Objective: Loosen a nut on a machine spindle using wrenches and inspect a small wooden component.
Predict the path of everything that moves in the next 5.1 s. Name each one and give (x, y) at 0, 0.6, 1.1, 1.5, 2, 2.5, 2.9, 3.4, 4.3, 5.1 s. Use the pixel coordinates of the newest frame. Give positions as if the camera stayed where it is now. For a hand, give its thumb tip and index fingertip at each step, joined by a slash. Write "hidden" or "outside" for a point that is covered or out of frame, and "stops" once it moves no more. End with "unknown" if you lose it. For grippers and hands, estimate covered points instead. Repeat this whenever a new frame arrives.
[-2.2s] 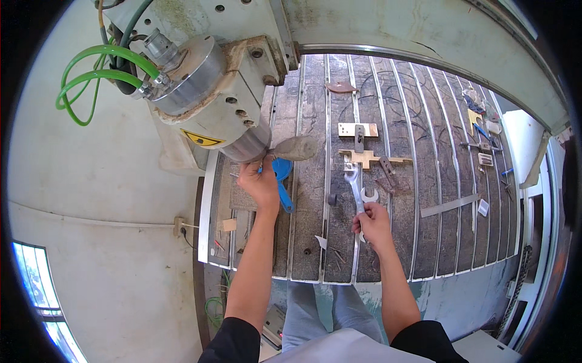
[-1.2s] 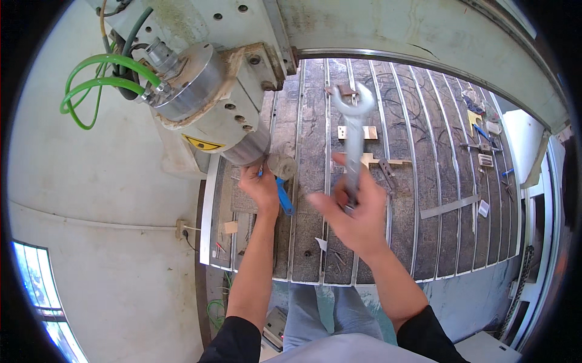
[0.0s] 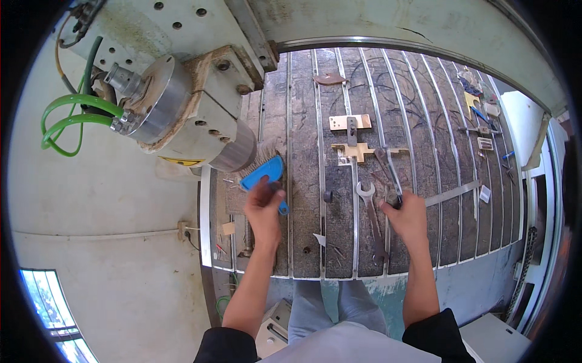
shiny silver wrench: (393, 174) (361, 202) (358, 213) (363, 225) (501, 226) (502, 221) (384, 233) (384, 228) (358, 224) (305, 245)
blue hand brush: (265, 173) (265, 173) (265, 173) (265, 173) (265, 173) (265, 173) (265, 173) (265, 173) (265, 176) (312, 162)
black collet nut: (270, 191) (329, 222) (320, 230) (338, 252) (413, 274) (414, 256) (339, 221) (335, 220) hidden hidden
thin metal router bit: hidden (335, 225) (339, 231) (357, 249) (446, 256) (449, 246) hidden hidden hidden hidden
left hand: (279, 191)/(271, 179) (323, 221)/(323, 215) (325, 224)/(321, 219) (351, 252)/(348, 249) (439, 271)/(432, 274) (436, 253)/(427, 254) (341, 224)/(338, 223) (336, 226)/(334, 219) (288, 196)/(291, 210) (309, 247)/(310, 241)
right hand: (383, 203)/(392, 201) (352, 222)/(358, 222) (344, 234)/(346, 234) (362, 251)/(364, 248) (449, 263)/(443, 253) (462, 252)/(457, 243) (389, 249)/(392, 246) (390, 247)/(393, 245) (361, 246)/(369, 243) (360, 244)/(363, 239)

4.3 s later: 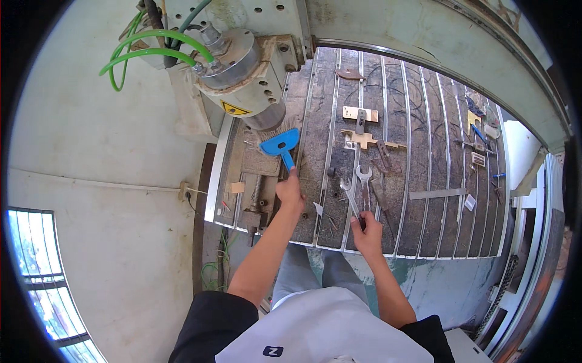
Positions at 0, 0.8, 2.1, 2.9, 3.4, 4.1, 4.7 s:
shiny silver wrench: (352, 200) (303, 206) (281, 227) (267, 218) (266, 227) (262, 225) (256, 223)
large wrench with tarnished handle: (366, 190) (366, 190) (331, 265) (339, 308) (320, 282) (226, 243) (354, 243)
blue hand brush: (281, 144) (322, 142) stops
left hand: (295, 167)/(295, 179) (307, 212)/(309, 207) (255, 240)/(258, 237) (257, 234)/(260, 233) (256, 236)/(260, 235) (257, 237)/(262, 235) (248, 232)/(249, 228)
right hand: (352, 218)/(359, 219) (351, 218)/(354, 215) (324, 276)/(325, 269) (330, 312)/(325, 307) (301, 298)/(297, 292) (229, 259)/(234, 264) (337, 263)/(342, 265)

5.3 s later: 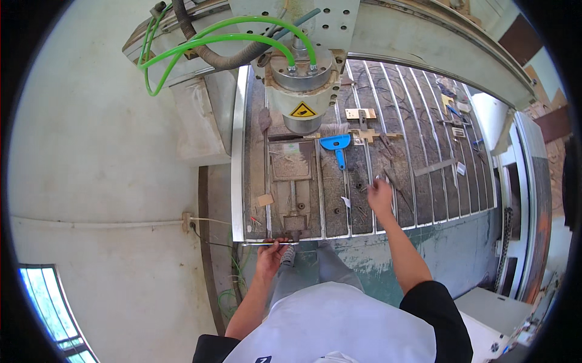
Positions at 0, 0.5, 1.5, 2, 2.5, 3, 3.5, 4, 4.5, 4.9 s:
shiny silver wrench: (269, 243) (279, 265) (322, 181) (306, 173) (306, 173) hidden hidden hidden hidden hidden
small pale carved block: (291, 148) (311, 137) (379, 186) (409, 216) (416, 249) outside outside outside outside outside
left hand: (275, 243)/(271, 240) (292, 254)/(285, 252) (330, 198)/(324, 193) (338, 205)/(336, 190) (361, 256)/(366, 245) outside outside outside unknown
right hand: (369, 187)/(373, 180) (316, 132)/(315, 135) (382, 192)/(379, 185) (406, 225)/(407, 222) (421, 259)/(423, 256) outside outside outside unknown

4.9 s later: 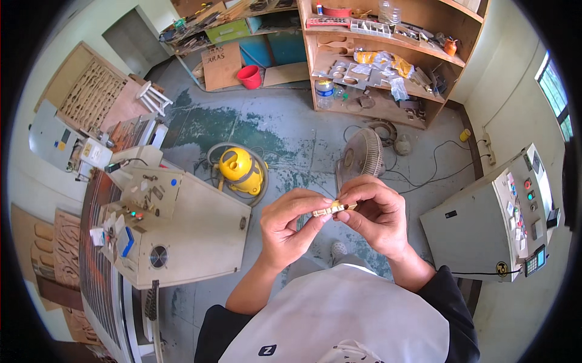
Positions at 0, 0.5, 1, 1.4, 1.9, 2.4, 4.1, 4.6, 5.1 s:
small pale carved block: (334, 209) (299, 181) (295, 182) (305, 185) (316, 183) (320, 181) (313, 181) (314, 184) (315, 188)
left hand: (325, 217)/(327, 201) (292, 190)/(291, 168) (288, 192)/(286, 171) (297, 194)/(296, 174) (310, 192)/(307, 172) (314, 190)/(312, 170) (310, 191)/(306, 171) (308, 194)/(304, 174) (309, 197)/(305, 176)
right hand: (342, 217)/(343, 203) (307, 194)/(308, 173) (303, 195)/(304, 175) (313, 196)/(314, 177) (324, 193)/(324, 175) (328, 188)/(328, 171) (321, 190)/(320, 169) (321, 194)/(321, 174) (322, 202)/(323, 178)

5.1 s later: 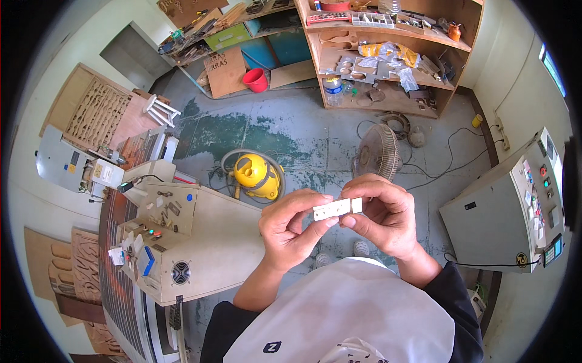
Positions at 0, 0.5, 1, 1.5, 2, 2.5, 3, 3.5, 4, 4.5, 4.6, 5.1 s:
small pale carved block: (337, 209) (338, 212) (337, 215) (339, 217) (338, 220) (341, 220) (341, 219) (340, 221) (355, 203) (299, 244) (310, 284) (278, 224)
left hand: (332, 217)/(326, 197) (336, 223)/(327, 201) (336, 227)/(324, 204) (338, 228)/(328, 206) (338, 230)/(330, 212) (342, 231)/(341, 219) (341, 228)/(341, 217) (334, 226)/(339, 216) (353, 211)/(352, 197) (302, 248)/(302, 250) (305, 274)/(307, 280) (279, 220)/(280, 227)
right hand: (346, 222)/(346, 197) (348, 222)/(346, 199) (350, 224)/(347, 198) (351, 222)/(350, 197) (348, 224)/(348, 200) (350, 221)/(346, 198) (347, 220)/(343, 196) (347, 222)/(349, 202) (365, 205)/(366, 195) (355, 181)/(356, 183) (355, 176)/(355, 178) (320, 134)/(321, 135)

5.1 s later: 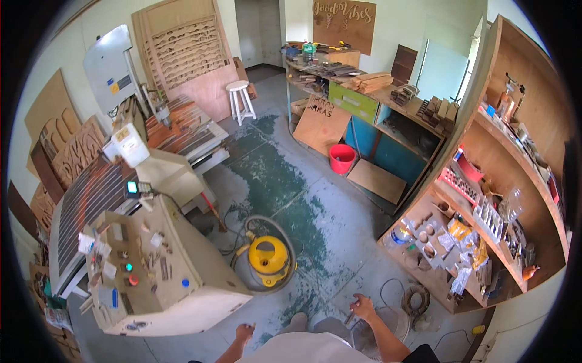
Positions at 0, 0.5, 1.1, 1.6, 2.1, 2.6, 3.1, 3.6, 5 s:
small pale carved block: (253, 328) (309, 219) (301, 158) (281, 145) (267, 137) (256, 102) (257, 96) (255, 88) (228, 93)
small dark-handled pick tool: hidden hidden hidden hidden hidden hidden (319, 62) (322, 65) (228, 78)
left hand: (256, 326)/(252, 331) (311, 220)/(308, 221) (181, 195)/(172, 202) (146, 216)/(141, 226) (202, 197)/(199, 199) (257, 106)/(255, 103) (261, 97)/(261, 96) (257, 88)/(257, 88) (236, 90)/(221, 94)
right hand: (353, 304)/(353, 302) (356, 221)/(354, 221) (302, 154)/(302, 155) (284, 139)/(284, 142) (268, 134)/(268, 136) (257, 101)/(257, 99) (280, 81)/(282, 81) (325, 70)/(327, 69) (230, 90)/(228, 92)

